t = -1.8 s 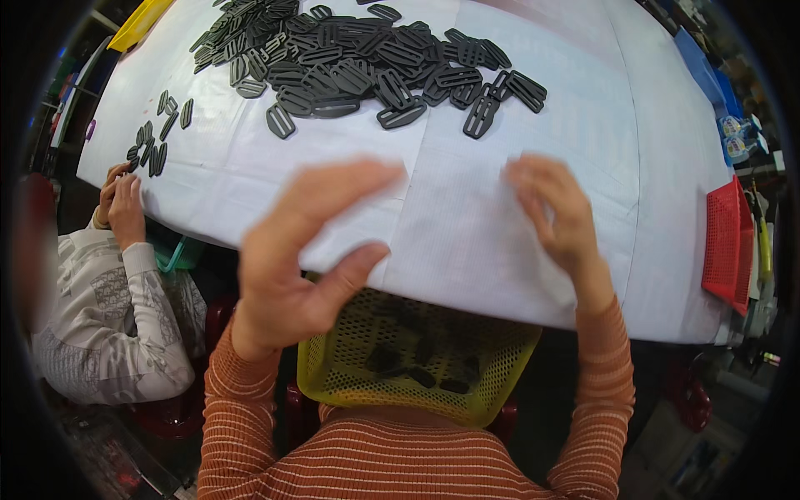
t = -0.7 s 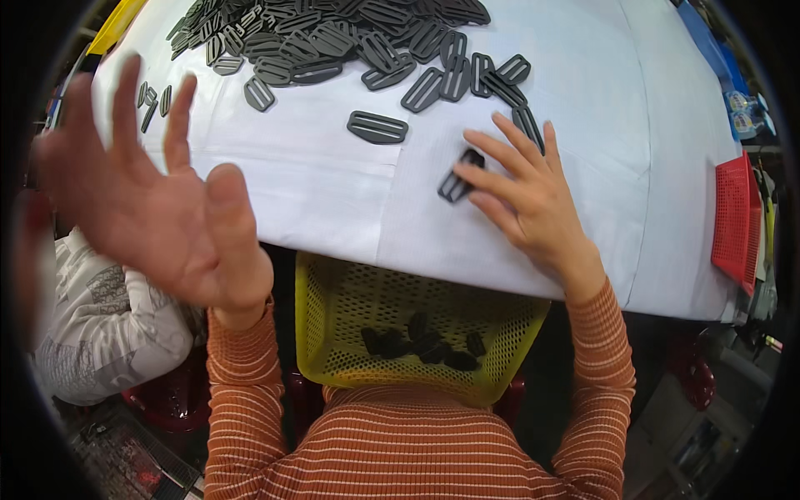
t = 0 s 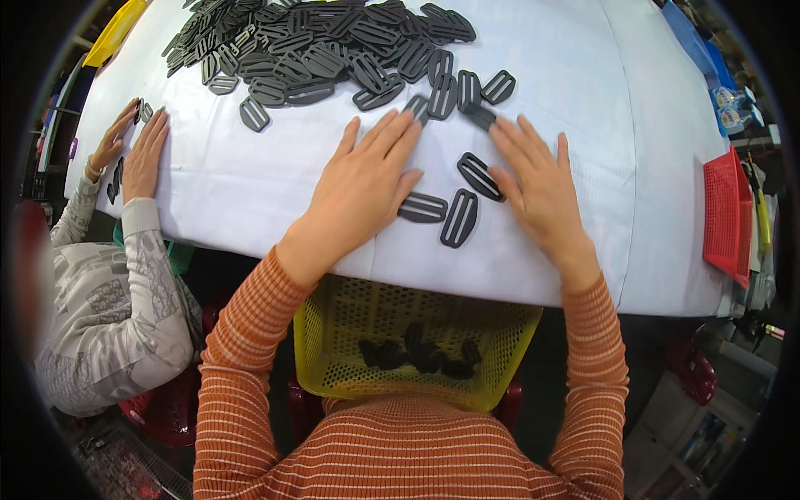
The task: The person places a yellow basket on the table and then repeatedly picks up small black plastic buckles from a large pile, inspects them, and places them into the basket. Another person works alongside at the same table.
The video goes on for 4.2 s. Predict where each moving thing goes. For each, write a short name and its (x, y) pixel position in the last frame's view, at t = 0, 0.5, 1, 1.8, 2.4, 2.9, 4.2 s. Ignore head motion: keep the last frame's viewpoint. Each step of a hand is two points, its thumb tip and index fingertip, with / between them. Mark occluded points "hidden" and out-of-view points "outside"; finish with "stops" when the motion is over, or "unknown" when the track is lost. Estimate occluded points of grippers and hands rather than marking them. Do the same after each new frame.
black plastic buckle: (481, 117) (474, 162) stops
black plastic buckle: (499, 86) (509, 96) (402, 187) (367, 282) (372, 280) (369, 279) (406, 308)
black plastic buckle: (415, 111) (397, 139) (380, 167) stops
left hand: (406, 168)/(417, 130) (457, 112)/(470, 85) (386, 182)/(405, 171) (359, 287)/(373, 290) (367, 285)/(383, 288) (366, 283)/(382, 284) (388, 305)/(401, 320)
right hand: (492, 169)/(494, 136) (522, 98)/(508, 70) (474, 215)/(483, 171) (394, 293)/(373, 260) (386, 313)/(377, 280) (395, 292)/(383, 255) (401, 282)/(411, 297)

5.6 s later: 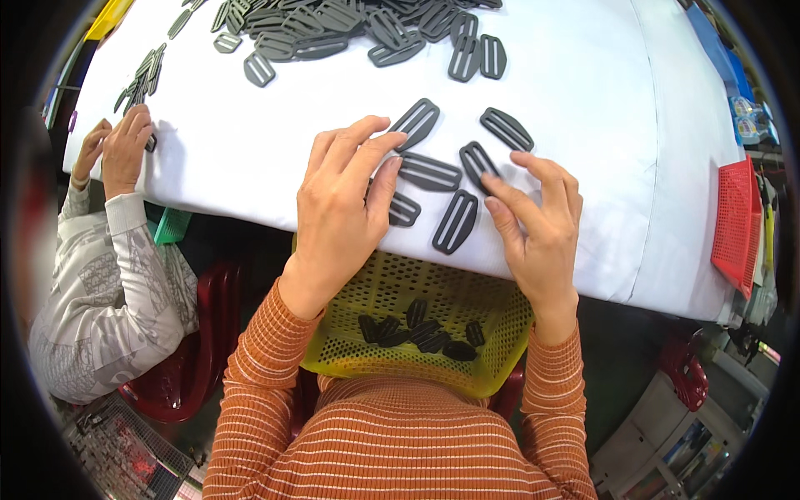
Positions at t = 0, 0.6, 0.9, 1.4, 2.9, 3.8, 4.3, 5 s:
black plastic buckle: (506, 129) (506, 129) (497, 139) (506, 207) hidden hidden hidden hidden
black plastic buckle: (414, 124) (412, 123) (412, 124) (445, 167) hidden hidden hidden hidden
black plastic buckle: (464, 60) (464, 60) (464, 60) (464, 60) (496, 159) (504, 166) stops
black plastic buckle: hidden hidden hidden hidden hidden (407, 65) (422, 155) (422, 155)
black plastic buckle: hidden hidden hidden hidden (432, 42) (432, 42) (432, 42) (411, 57)
left hand: (386, 159)/(399, 135) (380, 152)/(396, 126) (377, 153)/(386, 120) (490, 278)/(528, 227) (377, 95)/(392, 63) (390, 82)/(394, 58) (380, 99)/(391, 80) (377, 129)/(398, 109)
right hand: (493, 200)/(501, 167) (477, 192)/(489, 173) (523, 150)/(524, 134) (547, 94)/(536, 88) (512, 148)/(509, 144) (547, 112)/(541, 101) (517, 89)/(510, 81) (439, 66)/(441, 46)

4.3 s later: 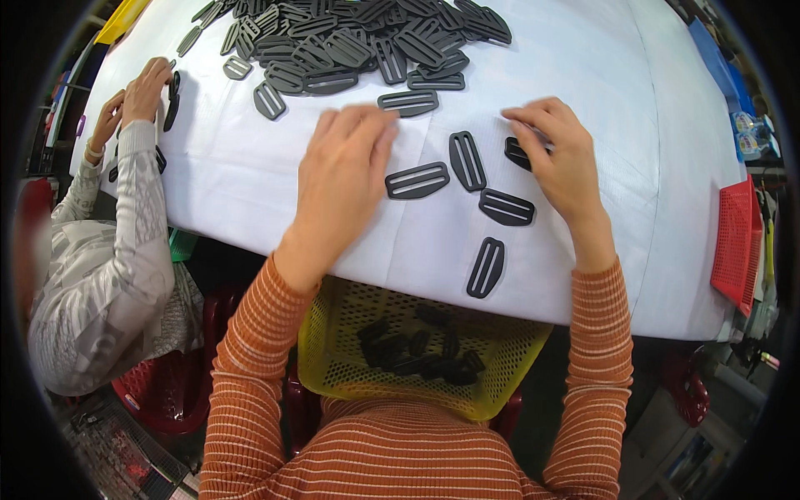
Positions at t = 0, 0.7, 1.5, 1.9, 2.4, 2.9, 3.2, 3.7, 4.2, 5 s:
black plastic buckle: (409, 102) (409, 102) (409, 102) (409, 102) (409, 102) (409, 102) (409, 102) (409, 102) (409, 102) (422, 191)
black plastic buckle: (436, 81) (415, 93) (433, 116) (357, 213) (342, 256) (345, 253) (346, 252) (349, 264) (371, 285) (362, 218)
left hand: (385, 136)/(395, 116) (382, 165)/(402, 145) (418, 129)/(415, 113) (355, 220)/(343, 197) (338, 254)/(343, 272) (343, 251)/(349, 269) (341, 246)/(350, 269) (336, 261)/(352, 282) (360, 286)/(370, 300) (330, 191)/(320, 203)
right hand: (516, 124)/(510, 115) (442, 101)/(444, 80) (714, 412)/(748, 363) unknown

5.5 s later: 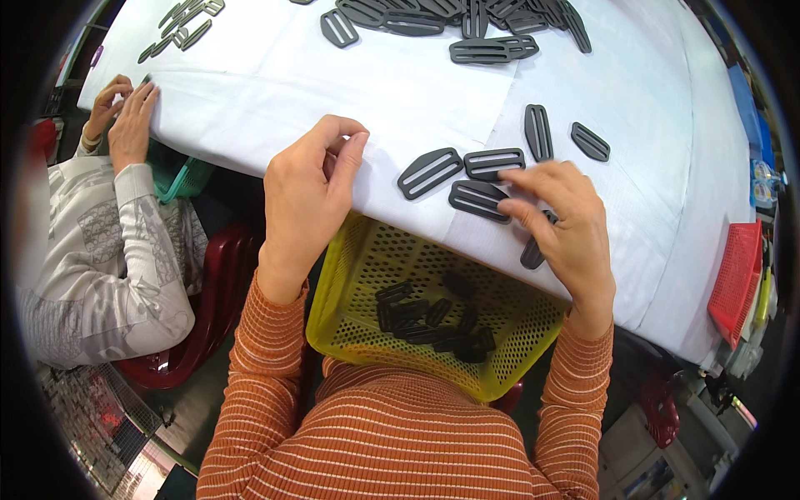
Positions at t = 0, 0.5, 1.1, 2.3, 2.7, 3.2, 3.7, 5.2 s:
black plastic buckle: (481, 200) (480, 212) (480, 212) (477, 228) (477, 223) (474, 222) (475, 223) hidden
left hand: (362, 142)/(361, 134) (426, 189)/(456, 162) (425, 192)/(444, 105) (452, 245)/(478, 218) (454, 236)/(481, 209) (451, 236)/(478, 208) (397, 194)/(418, 171) (461, 117)/(490, 97)
right hand: (513, 200)/(515, 180) (618, 156)/(616, 171) (461, 212)/(451, 181) (508, 265)/(496, 235) (518, 256)/(503, 234) (576, 237)/(574, 220) (596, 174)/(603, 122) (581, 102)/(585, 70)

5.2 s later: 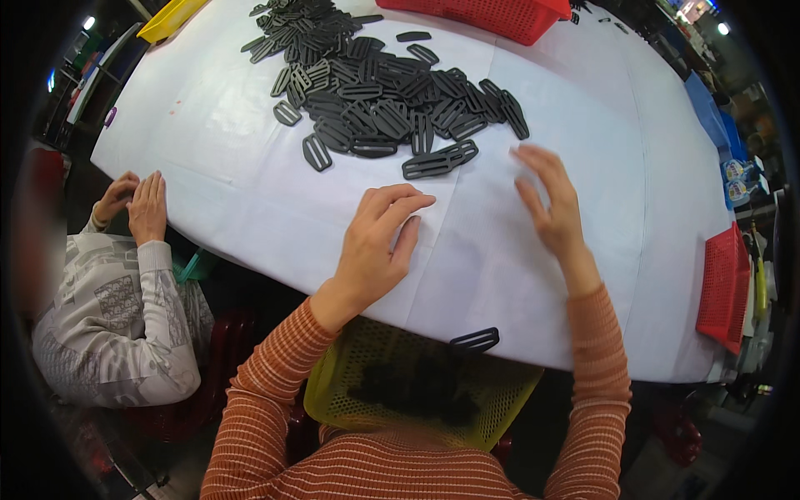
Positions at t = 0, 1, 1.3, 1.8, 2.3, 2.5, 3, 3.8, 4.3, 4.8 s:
black plastic buckle: hidden hidden (543, 266) (535, 311) stops
black plastic buckle: hidden hidden (523, 253) (523, 253) (497, 294) stops
black plastic buckle: hidden hidden hidden (542, 246) (566, 260) (573, 256) hidden hidden hidden (575, 258)
black plastic buckle: hidden hidden hidden hidden (510, 229) (528, 250) (527, 259) stops
black plastic buckle: hidden (491, 225) (491, 225) (491, 225) (491, 225) (491, 225) (491, 225) (485, 232) (489, 234) (446, 286)
left hand: (412, 224)/(431, 205) (467, 328)/(480, 314) (469, 353)/(483, 337) (498, 274)/(519, 248) (483, 266)/(505, 234) (503, 282)/(520, 247) (455, 252)/(475, 217) (452, 258)/(472, 231) (463, 245)/(481, 219) (422, 288)/(441, 263)
right hand: (514, 189)/(514, 161) (556, 230)/(541, 211) (550, 266)/(550, 249) (550, 282)/(554, 264) (575, 261)/(574, 256) (561, 244)/(562, 233) (527, 233)/(543, 204) (535, 206)/(535, 195) (524, 203)/(522, 193) (476, 329)/(473, 297)

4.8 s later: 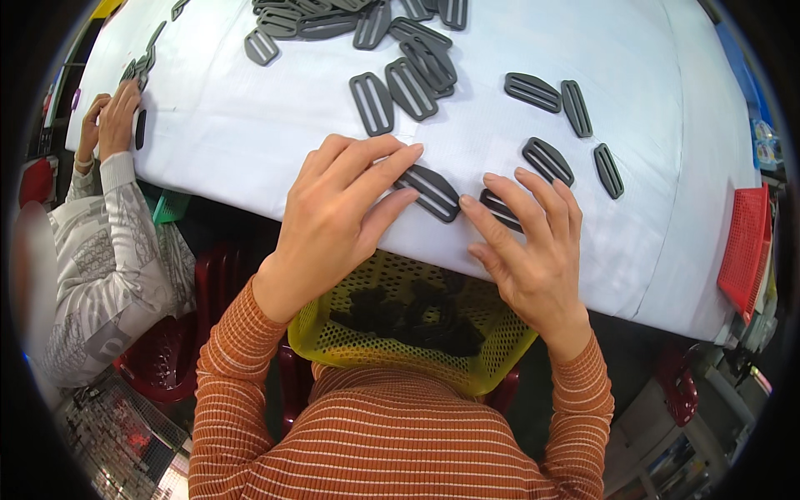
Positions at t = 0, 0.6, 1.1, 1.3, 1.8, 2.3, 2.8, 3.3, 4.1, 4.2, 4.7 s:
black plastic buckle: (429, 191) (434, 179) (432, 187) (430, 186) (430, 182) (451, 178) (451, 178) (412, 229) hidden hidden hidden
black plastic buckle: (371, 104) (371, 104) (371, 104) (371, 104) (371, 104) (371, 104) (371, 104) (371, 104) (371, 104) (371, 104) (442, 174)
black plastic buckle: (410, 89) (410, 89) (410, 89) (410, 89) (410, 89) (410, 89) (410, 89) (410, 89) (410, 89) (410, 89) (489, 154)
black plastic buckle: hidden hidden hidden hidden hidden hidden (428, 67) (428, 67) (526, 206) (536, 214) (524, 203)
left hand: (399, 194)/(422, 159) (405, 188)/(430, 151) (402, 194)/(428, 155) (398, 196)/(426, 158) (394, 185)/(419, 152) (386, 149)/(388, 138) (361, 156)/(368, 150) (341, 131)/(353, 116) (470, 143)/(493, 91) (417, 127)/(431, 75) (447, 198)/(440, 165)
right hand: (474, 245)/(469, 204) (466, 239)/(457, 201) (454, 242)/(437, 203) (441, 235)/(424, 198) (459, 258)/(460, 226) (507, 236)/(534, 190) (493, 169)/(538, 88) (419, 281)/(420, 204) (558, 214)/(561, 190) (557, 214)/(563, 189) (489, 174)/(514, 145)

